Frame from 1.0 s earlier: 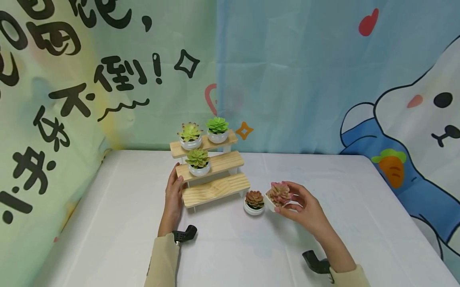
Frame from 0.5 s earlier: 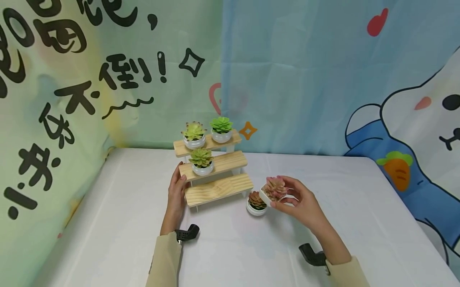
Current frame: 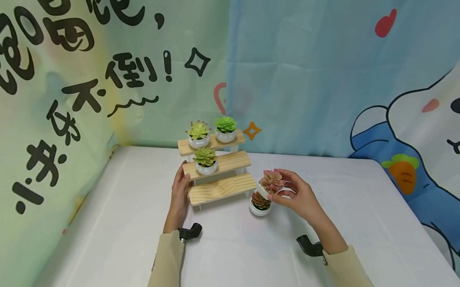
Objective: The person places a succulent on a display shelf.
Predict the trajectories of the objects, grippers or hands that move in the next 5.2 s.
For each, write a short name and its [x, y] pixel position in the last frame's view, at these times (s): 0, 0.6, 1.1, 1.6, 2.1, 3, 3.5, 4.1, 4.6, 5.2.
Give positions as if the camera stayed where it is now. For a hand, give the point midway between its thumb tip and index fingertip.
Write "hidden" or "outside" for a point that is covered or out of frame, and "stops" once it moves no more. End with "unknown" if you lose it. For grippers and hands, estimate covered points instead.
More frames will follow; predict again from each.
pink succulent in square white pot: [270, 184] [261, 176] [252, 168] [243, 158] [237, 154] stops
right hand: [285, 180] [276, 172] [267, 163] [257, 151] [251, 149] [254, 151] [267, 160] [277, 177] [280, 191] [277, 196]

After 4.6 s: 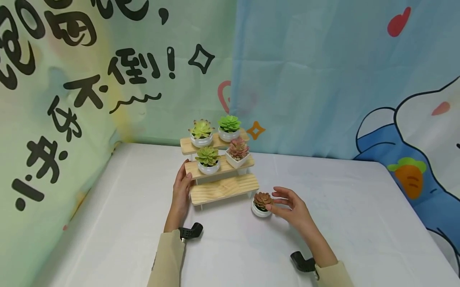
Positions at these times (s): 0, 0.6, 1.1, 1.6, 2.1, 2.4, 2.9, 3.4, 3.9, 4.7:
brown succulent in round white pot: [262, 205] [263, 205] [263, 204] [263, 203] [264, 203] [266, 202] [272, 198] [275, 192] [269, 189] [245, 182]
right hand: [283, 192] [280, 197] [277, 199] [276, 199] [277, 199] [280, 199] [285, 194] [288, 188] [283, 184] [259, 178]

